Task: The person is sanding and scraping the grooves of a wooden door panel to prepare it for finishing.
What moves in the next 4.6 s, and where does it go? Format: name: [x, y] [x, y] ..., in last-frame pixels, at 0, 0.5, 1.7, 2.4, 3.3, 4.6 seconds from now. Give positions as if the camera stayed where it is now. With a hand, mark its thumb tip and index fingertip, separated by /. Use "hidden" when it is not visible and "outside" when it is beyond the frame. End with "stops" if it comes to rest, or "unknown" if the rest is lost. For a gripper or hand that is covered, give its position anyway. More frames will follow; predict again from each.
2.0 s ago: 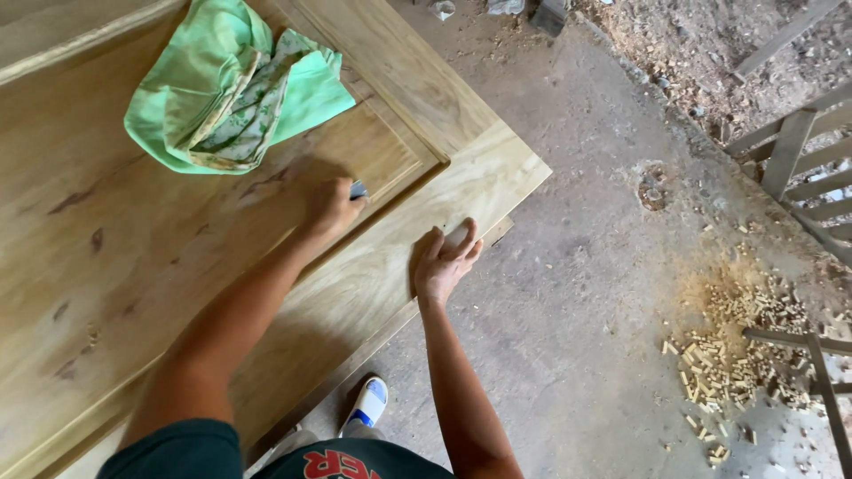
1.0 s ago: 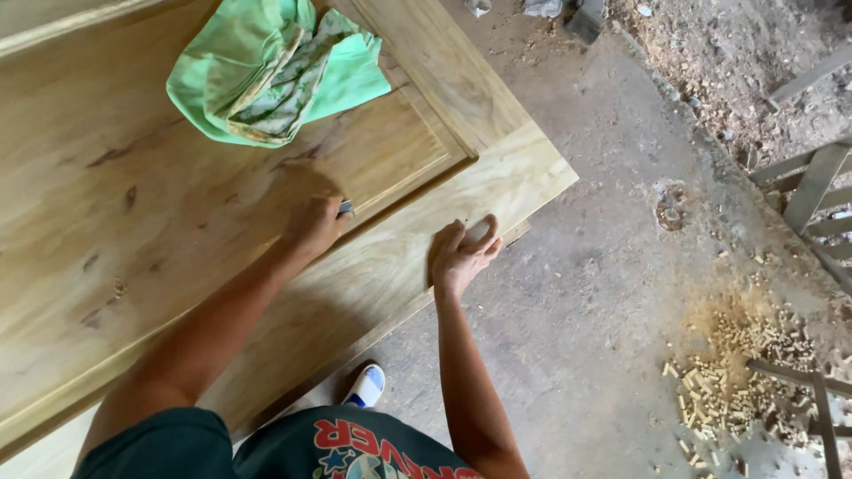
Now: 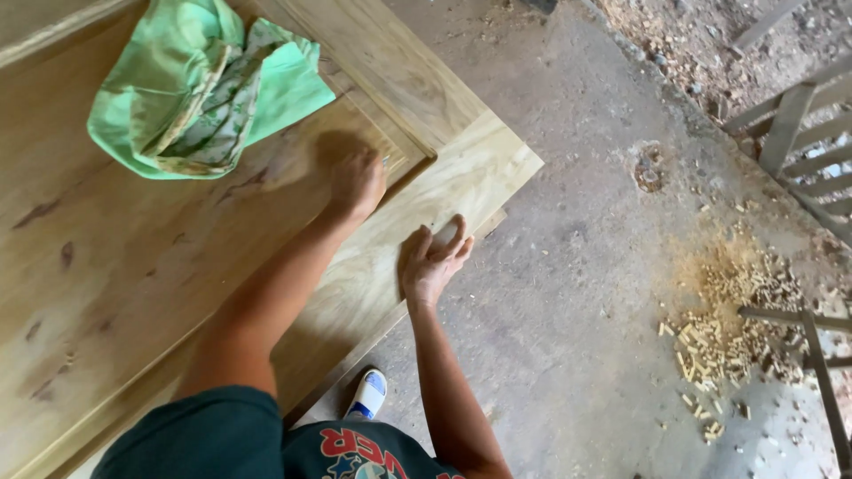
small folded gray sandpaper: [313, 223] [320, 222] hidden [60, 424] [179, 321] [341, 194]
left hand: [384, 170]/[376, 168] [322, 225]/[317, 217] [389, 167]/[386, 168] [69, 418]/[40, 429] [184, 324]/[168, 319] [336, 203]/[328, 204]
right hand: [424, 227]/[461, 216] [424, 232]/[460, 222] [429, 229]/[464, 219] [373, 261]/[411, 242] [359, 278]/[402, 258] [334, 289]/[371, 260]

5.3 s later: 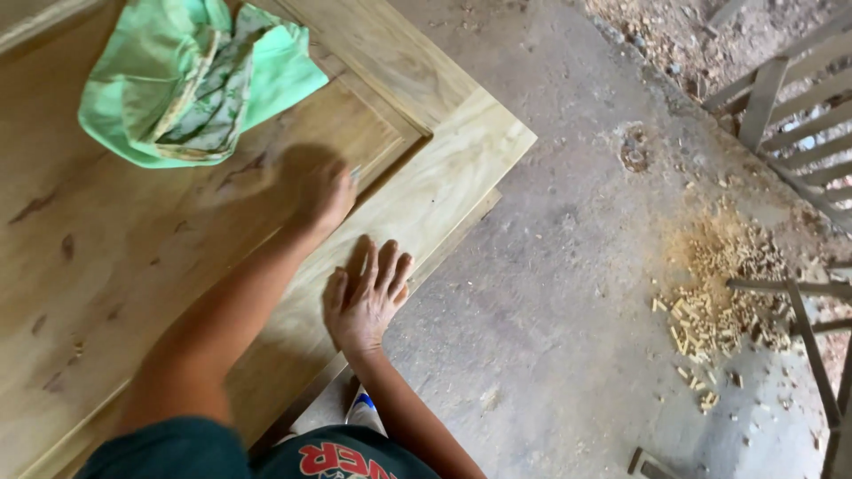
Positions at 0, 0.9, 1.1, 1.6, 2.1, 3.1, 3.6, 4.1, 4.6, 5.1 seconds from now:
small folded gray sandpaper: [354, 174] [22, 413] outside outside outside [311, 205] [394, 135] [247, 245] outside outside
left hand: [355, 181]/[347, 178] [41, 424]/[28, 418] outside outside outside [321, 214]/[309, 193] [400, 145]/[392, 128] [255, 258]/[241, 234] outside outside
right hand: [338, 270]/[373, 238] [301, 272]/[337, 235] [183, 312]/[243, 266] [115, 373]/[172, 320] [142, 375]/[151, 330] [317, 278]/[327, 238] [301, 283]/[312, 243] [296, 282]/[306, 246] [116, 397]/[119, 357] [17, 454]/[28, 403]

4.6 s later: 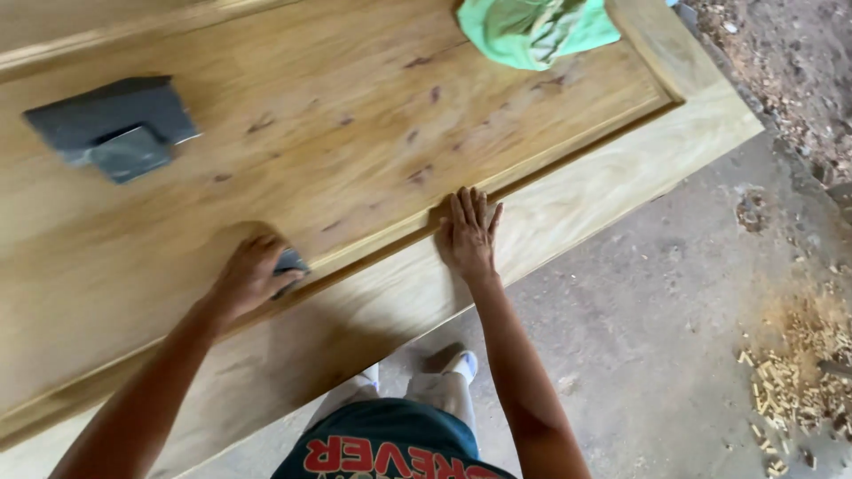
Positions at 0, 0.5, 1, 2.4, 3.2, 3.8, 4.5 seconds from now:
small folded gray sandpaper: [289, 266] [317, 235] [278, 252] [300, 228] outside outside outside
left hand: [297, 279]/[287, 256] [325, 242]/[315, 219] [281, 262]/[275, 237] [301, 244]/[293, 220] outside outside outside
right hand: [440, 222]/[451, 195] [390, 234]/[399, 205] [360, 244]/[361, 220] [234, 294]/[251, 260] outside outside outside

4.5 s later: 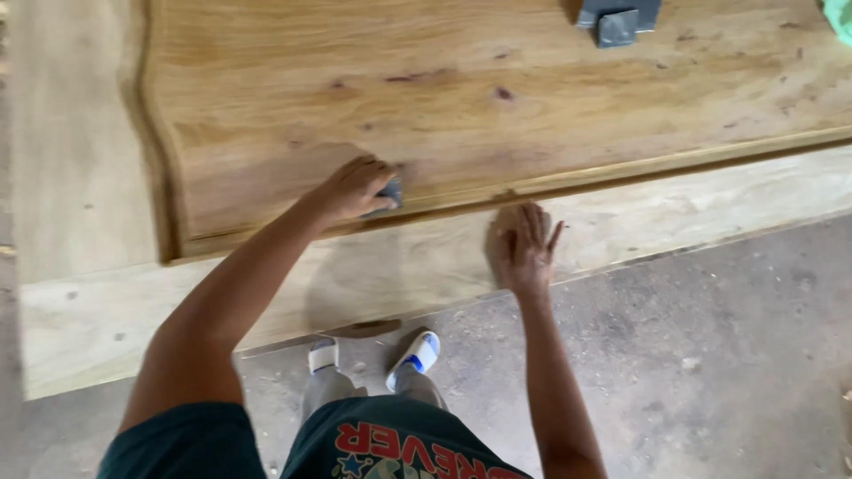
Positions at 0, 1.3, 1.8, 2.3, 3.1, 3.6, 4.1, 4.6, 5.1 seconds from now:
small folded gray sandpaper: [389, 194] [207, 198] [390, 185] [320, 213] [386, 270] [379, 266] [319, 270] [224, 238] [175, 221]
left hand: [393, 208]/[394, 177] [207, 214]/[214, 188] [388, 196]/[396, 171] [327, 229]/[325, 201] [375, 280]/[379, 245] [358, 281]/[366, 242] [324, 275]/[306, 242] [245, 241]/[220, 222] [173, 224]/[157, 210]
right hand: [496, 227]/[510, 204] [254, 260]/[261, 246] [425, 254]/[449, 212] [531, 215]/[558, 185] [395, 239]/[391, 189] [326, 231]/[305, 182] [244, 236]/[223, 180] [216, 233]/[194, 181] [222, 224]/[202, 178]

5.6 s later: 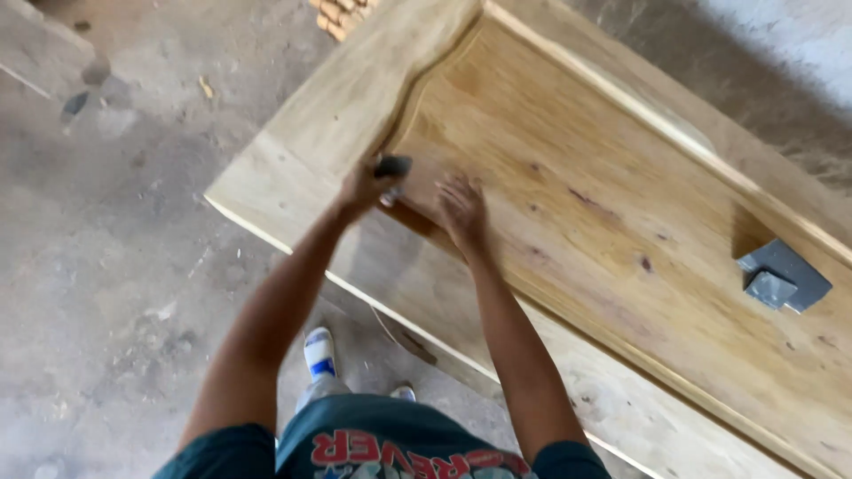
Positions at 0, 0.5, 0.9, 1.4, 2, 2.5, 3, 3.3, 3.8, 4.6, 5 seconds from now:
small folded gray sandpaper: [391, 168] [461, 227] [468, 219] [455, 207] [482, 235] [450, 214] [423, 190] [474, 225] [449, 207] [480, 225] [431, 193]
left hand: [406, 182]/[402, 180] [458, 271]/[443, 221] [387, 234]/[374, 216] [378, 229]/[374, 220] [379, 235]/[373, 224] [379, 239]/[374, 230] stops
right hand: [431, 196]/[433, 179] [449, 222]/[450, 206] [461, 232]/[468, 229] [454, 218]/[460, 213] [479, 241]/[486, 235] [449, 218]/[452, 215] [425, 200]/[428, 196] [471, 232]/[476, 227] [445, 215]/[448, 209] [474, 233]/[478, 229] [435, 209]/[438, 204]

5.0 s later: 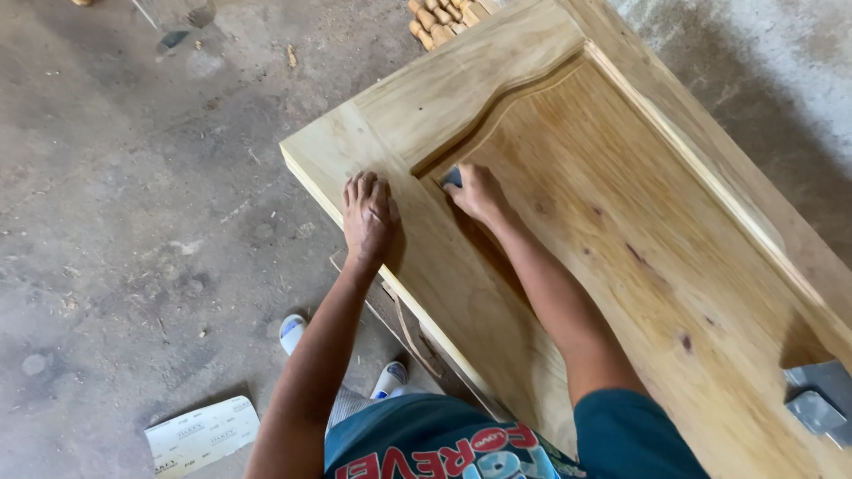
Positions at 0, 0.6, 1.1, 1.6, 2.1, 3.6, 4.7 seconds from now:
small folded gray sandpaper: [453, 177] [444, 167] [450, 177] [510, 246] [437, 169] [429, 175] [502, 238]
right hand: [452, 193]/[456, 190] [445, 184]/[448, 180] [447, 191]/[451, 183] [503, 256]/[510, 249] [435, 181]/[441, 177] [435, 185]/[437, 185] [496, 250]/[499, 243]

